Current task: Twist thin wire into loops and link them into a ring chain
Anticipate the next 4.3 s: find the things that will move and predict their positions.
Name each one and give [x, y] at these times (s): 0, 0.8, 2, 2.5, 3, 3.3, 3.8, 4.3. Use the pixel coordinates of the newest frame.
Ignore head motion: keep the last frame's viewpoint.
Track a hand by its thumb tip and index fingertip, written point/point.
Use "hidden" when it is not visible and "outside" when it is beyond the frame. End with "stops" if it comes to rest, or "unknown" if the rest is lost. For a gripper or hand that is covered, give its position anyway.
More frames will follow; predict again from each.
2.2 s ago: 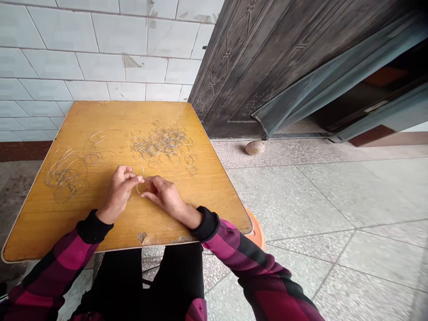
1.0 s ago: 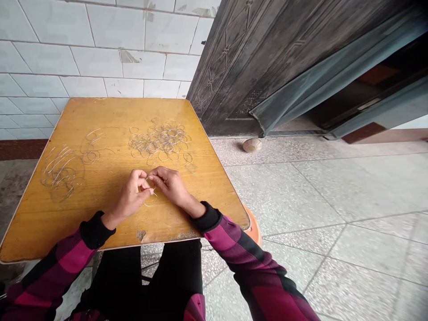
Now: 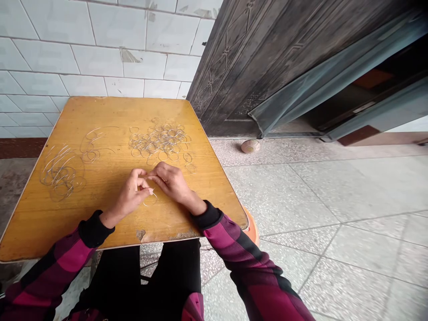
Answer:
thin silver wire piece: [150, 189] [139, 179] [141, 177] [139, 174] [141, 174] [141, 175] [139, 174] [172, 178]
left hand: [153, 189]/[148, 176] [141, 175]/[131, 167] [142, 177]/[139, 178] [144, 180]/[142, 182] [145, 180]/[143, 182] [145, 179]/[143, 182] [144, 178]/[142, 180] [165, 180]/[164, 183]
right hand: [150, 177]/[149, 179] [138, 196]/[142, 178] [143, 190]/[147, 173] [143, 191]/[146, 174] [143, 190]/[145, 173] [143, 190]/[145, 172] [144, 192]/[147, 166] [184, 185]/[190, 167]

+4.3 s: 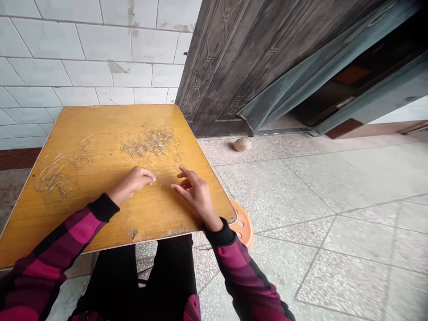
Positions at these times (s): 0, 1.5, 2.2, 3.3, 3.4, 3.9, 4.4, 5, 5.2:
thin silver wire piece: [160, 178] [162, 162] stops
thin silver wire piece: hidden hidden [80, 155] [80, 166] [83, 161] [139, 168] [139, 175] stops
left hand: [154, 180]/[153, 184] [67, 191]/[68, 193] [75, 164]/[78, 169] [68, 149]/[69, 149] [79, 149]/[79, 148] [129, 181]/[137, 181] [132, 179]/[134, 184] [135, 177]/[135, 180] [133, 175]/[133, 178]
right hand: [172, 184]/[176, 167] [163, 203]/[161, 193] [157, 192]/[153, 183] [154, 186]/[149, 179] [149, 185]/[144, 179] [146, 165]/[142, 169] [141, 173]/[141, 177] [141, 176]/[141, 171] [139, 178]/[139, 175]

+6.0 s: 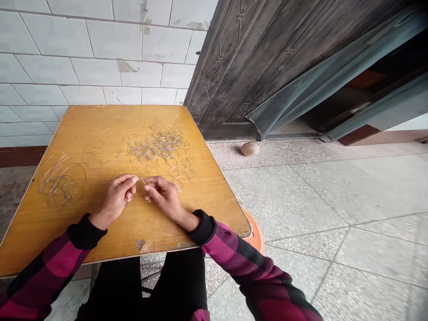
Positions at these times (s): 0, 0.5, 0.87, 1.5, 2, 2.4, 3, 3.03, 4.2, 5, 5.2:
thin silver wire piece: [143, 181] [146, 180] [154, 190] [152, 191] [145, 199] [138, 194] [143, 190] [143, 189] [143, 187] stops
left hand: [138, 178]/[137, 183] [139, 186]/[140, 180] [147, 187]/[148, 188] [143, 184]/[142, 183] [137, 182]/[138, 184] [137, 181]/[137, 186] [139, 190]/[141, 193] [138, 189]/[140, 193] [135, 180]/[137, 184] [137, 184]/[136, 193] [137, 186]/[137, 194]
right hand: [145, 188]/[143, 184] [153, 180]/[147, 177] [148, 190]/[140, 183] [149, 192]/[141, 184] [144, 203]/[136, 199] [147, 207]/[144, 203] [145, 187]/[148, 194] [146, 185]/[148, 190] [151, 181]/[153, 165] [154, 189]/[139, 183] [154, 188]/[141, 184]

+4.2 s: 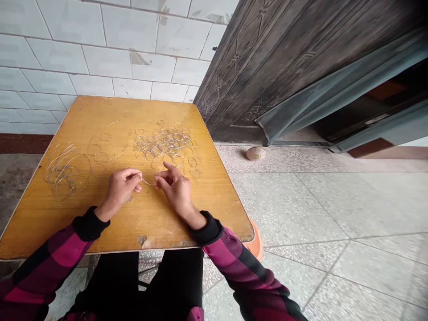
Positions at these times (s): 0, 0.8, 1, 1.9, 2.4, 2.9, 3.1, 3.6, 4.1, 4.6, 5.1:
left hand: [141, 175]/[142, 179] [142, 180]/[141, 188] [142, 181]/[142, 189] [141, 179]/[141, 187] [143, 181]/[142, 190] [141, 179]/[141, 187] [140, 176]/[140, 185] [146, 181]/[148, 182] [150, 185]/[151, 188] [150, 187]/[149, 193] [151, 190]/[151, 195]
right hand: [157, 177]/[160, 161] [159, 186]/[144, 179] [159, 185]/[145, 180] [153, 180]/[150, 183] [156, 182]/[157, 188] [151, 181]/[150, 180] [152, 181]/[148, 177] [161, 174]/[156, 172] [162, 176]/[155, 173] [163, 180]/[152, 184] [162, 181]/[153, 184]

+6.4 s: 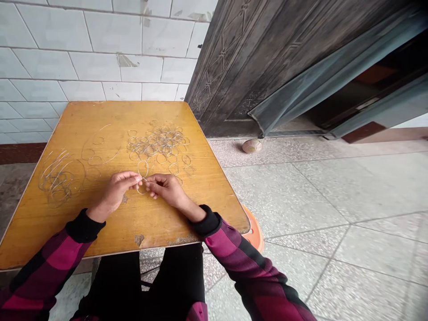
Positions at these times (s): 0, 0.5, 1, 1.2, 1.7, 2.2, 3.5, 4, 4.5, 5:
thin silver wire piece: [142, 177] [147, 180] [147, 178] [146, 179] [144, 179] [142, 179] [146, 179] [154, 175] [163, 173] [156, 174]
left hand: [141, 178]/[141, 182] [140, 179]/[142, 167] [138, 179]/[142, 174] [138, 180]/[142, 176] [139, 180]/[141, 178] [138, 179]/[140, 179] [137, 179]/[139, 178] [136, 178]/[138, 164] [134, 178]/[138, 170] [109, 165]/[109, 157]
right hand: [146, 184]/[143, 186] [152, 182]/[147, 182] [153, 182]/[148, 177] [153, 182]/[146, 172] [152, 182]/[146, 173] [152, 182]/[146, 175] [155, 181]/[151, 181] [162, 178]/[158, 181] [170, 178]/[166, 174] [171, 176]/[167, 174]

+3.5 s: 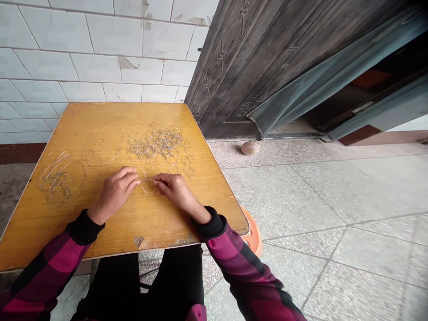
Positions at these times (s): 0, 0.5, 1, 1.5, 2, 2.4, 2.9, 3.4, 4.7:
thin silver wire piece: [146, 180] [154, 176] [162, 175] [156, 175] [156, 175] [156, 175] [156, 175] hidden hidden
thin silver wire piece: hidden hidden hidden hidden hidden [95, 167] [121, 159] [153, 179] [152, 190]
left hand: [136, 180]/[139, 179] [135, 180]/[138, 165] [134, 179]/[137, 171] [109, 166]/[109, 158] [71, 194]/[76, 193] [93, 179]/[97, 184] [119, 170]/[117, 172] [149, 182]/[149, 185] [152, 184]/[151, 187]
right hand: [154, 182]/[150, 183] [161, 180]/[158, 182] [169, 179]/[166, 176] [170, 178]/[167, 176] [166, 179]/[164, 178] [167, 179]/[164, 179] [163, 180]/[161, 181] [156, 184]/[154, 186] [150, 190]/[146, 187]

